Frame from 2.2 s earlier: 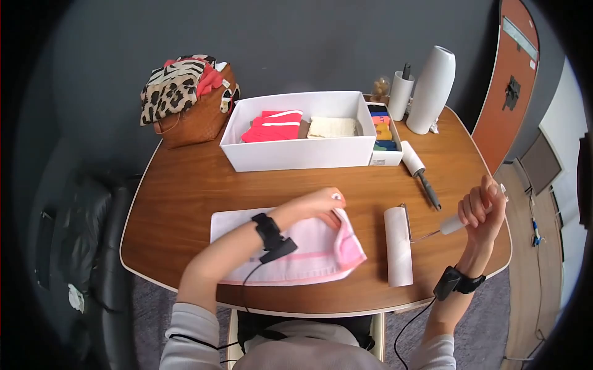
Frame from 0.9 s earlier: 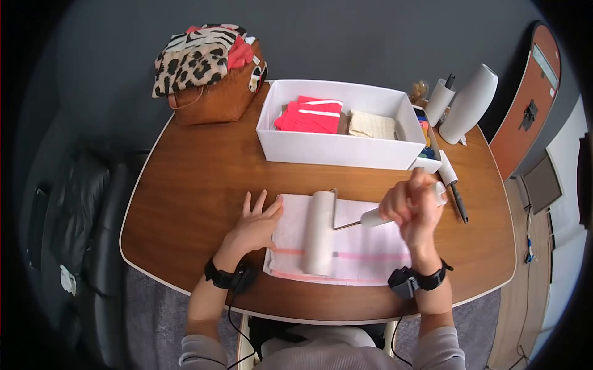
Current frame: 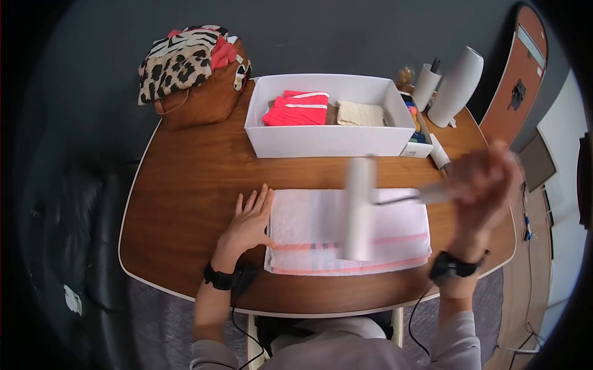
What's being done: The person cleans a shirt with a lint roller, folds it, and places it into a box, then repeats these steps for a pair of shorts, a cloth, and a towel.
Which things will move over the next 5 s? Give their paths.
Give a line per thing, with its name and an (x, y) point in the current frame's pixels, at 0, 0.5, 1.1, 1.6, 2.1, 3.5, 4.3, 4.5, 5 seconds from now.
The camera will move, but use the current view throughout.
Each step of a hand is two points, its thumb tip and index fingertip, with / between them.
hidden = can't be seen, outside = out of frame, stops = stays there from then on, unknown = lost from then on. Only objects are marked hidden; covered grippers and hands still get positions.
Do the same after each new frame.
pink striped towel: (341, 232) (341, 232) (341, 232) (341, 232) (341, 232) (348, 231) (363, 242) stops
large lint roller with white handle: (359, 209) (310, 218) (422, 217) (454, 204) (463, 132) (450, 138) stops
right hand: (507, 153)/(487, 175) (389, 149)/(392, 165) (485, 149)/(486, 166) (537, 166)/(533, 176) (507, 144)/(504, 144) (420, 221)/(426, 220) (431, 227)/(434, 225) (432, 226)/(438, 224) (437, 212)/(432, 199)

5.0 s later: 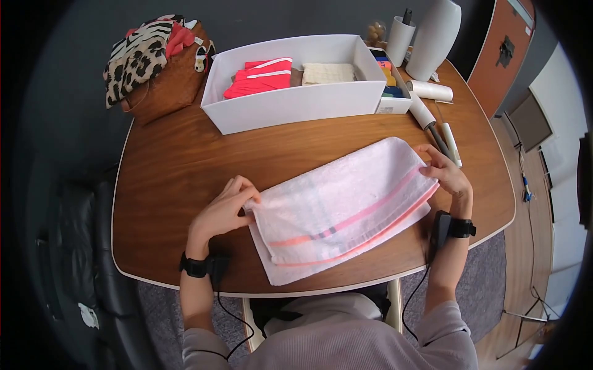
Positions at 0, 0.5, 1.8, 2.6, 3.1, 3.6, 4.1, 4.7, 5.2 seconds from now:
pink striped towel: (339, 209) (342, 209) (317, 198) (330, 190) (336, 160) (334, 197) (330, 187) stops
large lint roller with white handle: (431, 92) (431, 92) (431, 92) (431, 92) (431, 92) (431, 92) (431, 92) (443, 73) (270, 194)
left hand: (251, 217)/(257, 204) (271, 226)/(283, 220) (227, 171)/(231, 166) (228, 173)/(227, 161) (203, 185)/(191, 165) (217, 172)/(212, 160) (260, 228)/(261, 183) (259, 230)/(261, 182) (257, 224)/(238, 159)
right hand: (420, 171)/(414, 158) (413, 193)/(406, 186) (373, 140)/(383, 128) (410, 136)/(403, 125) (471, 128)/(477, 122) (443, 133)/(439, 124) (456, 142)/(466, 140) (466, 135)/(470, 138) (378, 185)/(383, 170)

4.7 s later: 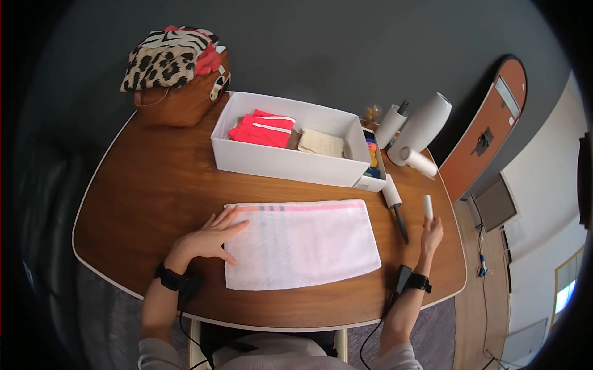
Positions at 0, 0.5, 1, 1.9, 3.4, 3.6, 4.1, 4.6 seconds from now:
large lint roller with white handle: (420, 162) (250, 236) (238, 246) (341, 240) (357, 237) (389, 247) (263, 232) (353, 238)
left hand: (233, 265)/(244, 223) (234, 258)/(232, 197) (228, 257)/(231, 196) (233, 261)/(235, 202) (230, 262)/(231, 210) stops
right hand: (428, 216)/(430, 219) (347, 247)/(353, 236) (363, 242)/(348, 229) (428, 187)/(425, 205) (407, 171)/(406, 182) (429, 183)/(429, 195) (383, 179)/(374, 199) (441, 181)/(433, 192)

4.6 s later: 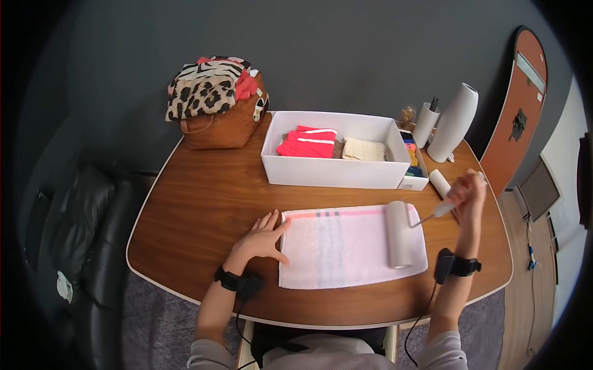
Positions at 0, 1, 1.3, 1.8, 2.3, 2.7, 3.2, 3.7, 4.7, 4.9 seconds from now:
pink striped towel: (352, 246) (314, 248) (259, 208) (320, 260) (344, 261) stops
large lint roller with white handle: (398, 235) (422, 243) (420, 244) (427, 245) (316, 251) (292, 244) (312, 246) (406, 247) (291, 249) (334, 245)
left hand: (289, 261)/(288, 220) (255, 221)/(259, 213) (317, 177)/(314, 165) (364, 256)/(368, 237) (287, 272)/(290, 231) (273, 257)/(280, 217) (280, 267)/(285, 228) (280, 268)/(285, 227) (278, 267)/(281, 221) (277, 268)/(284, 226)
right hand: (473, 170)/(467, 182) (503, 216)/(498, 227) (502, 216)/(497, 227) (511, 220)/(505, 230) (428, 184)/(419, 198) (379, 186)/(376, 205) (367, 195)/(368, 211) (452, 184)/(453, 200) (341, 171)/(344, 195) (381, 163)/(386, 186)

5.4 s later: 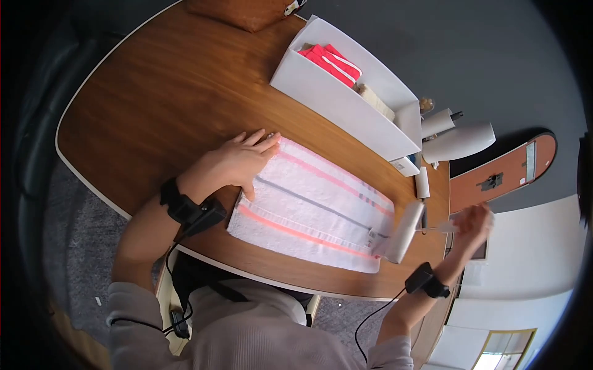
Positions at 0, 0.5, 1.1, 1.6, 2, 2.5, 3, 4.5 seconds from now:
large lint roller with white handle: (404, 232) (269, 202) (390, 245) (409, 243) (455, 182) (436, 178) stops
small lint roller with gray handle: (423, 197) (423, 197) (423, 197) (423, 197) (423, 197) (423, 197) (422, 198) (416, 185)
left hand: (245, 196)/(273, 146) (245, 201)/(273, 146) (247, 202)/(276, 146) stops
right hand: (488, 203)/(477, 211) (438, 204)/(417, 219) (479, 222)/(470, 236) (500, 241)/(492, 245) (485, 220)/(482, 217) (456, 218)/(453, 217) (429, 235)/(426, 233) (381, 236)/(387, 242)

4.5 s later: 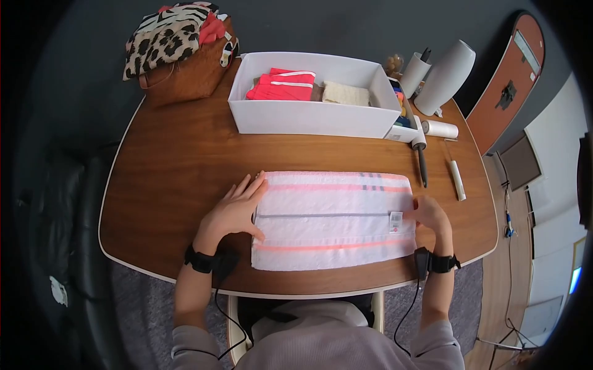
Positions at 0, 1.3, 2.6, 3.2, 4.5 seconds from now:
pink striped towel: (334, 220) (307, 215) (294, 223) (293, 219) (319, 74)
left hand: (260, 240)/(264, 182) (266, 223)/(263, 198) (270, 217)/(269, 173) (274, 191)/(260, 175) (310, 33)/(313, 33)
right hand: (403, 214)/(413, 217) (324, 172)/(326, 166) (308, 239)/(300, 199) (333, 191)/(347, 183) (390, 179)/(380, 182)

